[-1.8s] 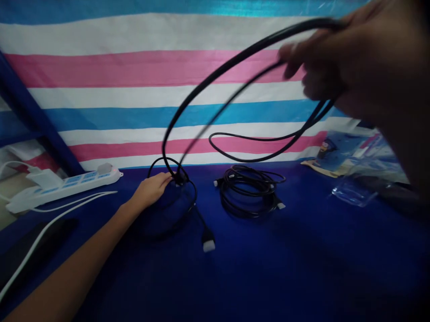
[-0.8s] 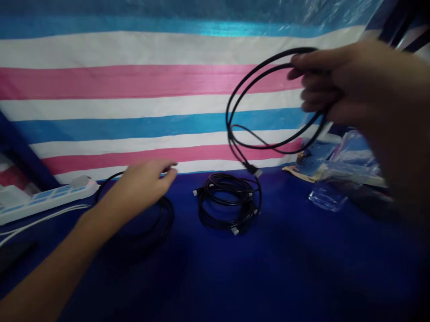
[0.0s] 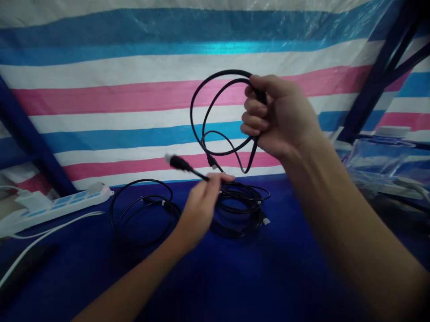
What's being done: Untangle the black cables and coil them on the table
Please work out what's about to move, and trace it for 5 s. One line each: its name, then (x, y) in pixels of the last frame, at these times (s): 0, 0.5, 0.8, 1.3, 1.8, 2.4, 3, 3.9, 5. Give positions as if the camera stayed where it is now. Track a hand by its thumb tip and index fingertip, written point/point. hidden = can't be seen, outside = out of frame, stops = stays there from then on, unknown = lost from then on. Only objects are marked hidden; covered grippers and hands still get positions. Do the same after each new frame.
long black HDMI cable: (225, 125) (176, 155) (176, 141) (205, 146) (210, 149) (201, 136) (217, 140) (212, 143) (213, 151)
left hand: (216, 175)/(221, 177) (200, 129)/(199, 129) (175, 110)/(171, 101) (196, 112)/(195, 124) (204, 125)/(202, 126) (160, 110)/(160, 112) (106, 105)/(98, 108) (201, 119)/(200, 116) (203, 139)/(206, 129)
right hand: (251, 75)/(252, 95) (183, 132)/(187, 141) (221, 169)/(220, 153) (222, 125)/(224, 135) (223, 118)/(223, 135) (269, 103)/(253, 109) (319, 102)/(312, 98) (225, 137)/(222, 141) (220, 137)/(214, 133)

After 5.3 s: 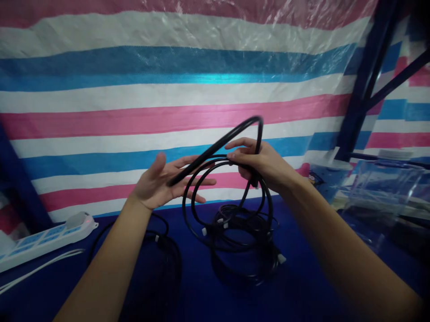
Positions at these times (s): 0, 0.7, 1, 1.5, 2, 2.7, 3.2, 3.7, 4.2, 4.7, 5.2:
long black HDMI cable: (228, 183) (215, 186) (243, 147) (244, 163) (209, 150) (223, 178) (284, 198) (213, 186) (252, 270) hidden hidden
left hand: (180, 158)/(204, 158) (202, 155)/(197, 144) (198, 170)/(196, 160) (126, 153)/(124, 144) (171, 169)/(164, 136) (219, 182)/(221, 179) (229, 182)/(236, 188) (180, 153)/(180, 153) (215, 210)/(223, 198) unknown
right hand: (226, 156)/(225, 149) (228, 156)/(220, 156) (279, 126)/(282, 115) (271, 166)/(268, 167) (239, 137)/(242, 134) (248, 124)/(231, 136) (279, 123)/(269, 128) (238, 154)/(244, 158) (319, 202)/(309, 199) (211, 272)/(187, 242) unknown

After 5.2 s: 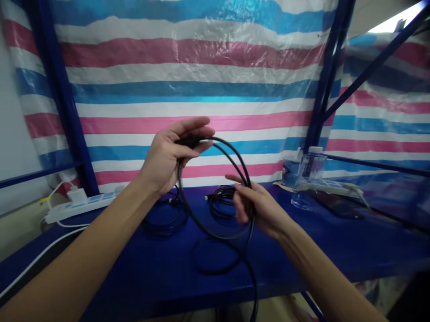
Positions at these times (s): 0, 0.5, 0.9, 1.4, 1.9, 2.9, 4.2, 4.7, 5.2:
long black HDMI cable: (218, 197) (237, 202) (227, 203) (233, 248) (228, 200) (223, 194) (228, 210) (223, 213) hidden
left hand: (202, 160)/(211, 129) (230, 165)/(232, 165) (206, 201)/(206, 196) (235, 219)/(239, 196) (202, 168)/(204, 172) (203, 197)/(204, 212) (219, 215)/(206, 221) (214, 205)/(202, 223) (261, 206)/(256, 193)
right hand: (238, 181)/(230, 171) (255, 190)/(245, 178) (256, 219)/(257, 202) (234, 212)/(233, 215) (245, 182)/(239, 183) (276, 203)/(244, 191) (238, 212)/(233, 212) (234, 209)/(230, 214) unknown

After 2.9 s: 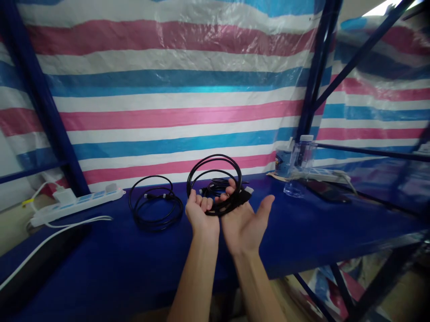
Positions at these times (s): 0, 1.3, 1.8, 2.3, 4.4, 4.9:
long black HDMI cable: (215, 185) (221, 201) (216, 203) hidden (237, 182) (237, 182)
thin black HDMI cable: (218, 187) (218, 187) (218, 187) (226, 186) (147, 130) (195, 143)
coiled black HDMI cable: hidden hidden hidden (223, 196) (173, 211) (173, 211)
left hand: (195, 189)/(196, 203) (212, 206)/(199, 212) (207, 196)/(194, 214) (254, 195)/(249, 183) unknown
right hand: (267, 190)/(236, 181) (231, 202)/(226, 202) (227, 199)/(224, 205) unknown

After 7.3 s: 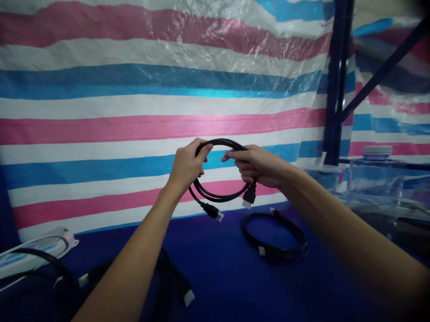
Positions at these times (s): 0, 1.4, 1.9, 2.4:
thin black HDMI cable: (222, 174) (225, 162) (210, 240) (217, 235)
left hand: (214, 145)/(211, 152) (213, 154)/(211, 156) (200, 217)/(198, 217) (207, 221)/(209, 221)
right hand: (226, 153)/(224, 159) (234, 141)/(239, 153) (220, 212)/(222, 224) (224, 212)/(233, 227)

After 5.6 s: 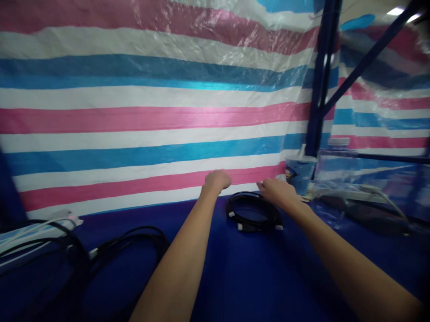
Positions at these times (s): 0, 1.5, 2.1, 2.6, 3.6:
coiled black HDMI cable: (128, 268) (152, 232) (158, 228) (153, 216) (147, 240)
right hand: (262, 186)/(266, 191) (122, 247)/(142, 262) (159, 197)/(157, 215) (165, 197)/(165, 200) (154, 211)/(148, 210)

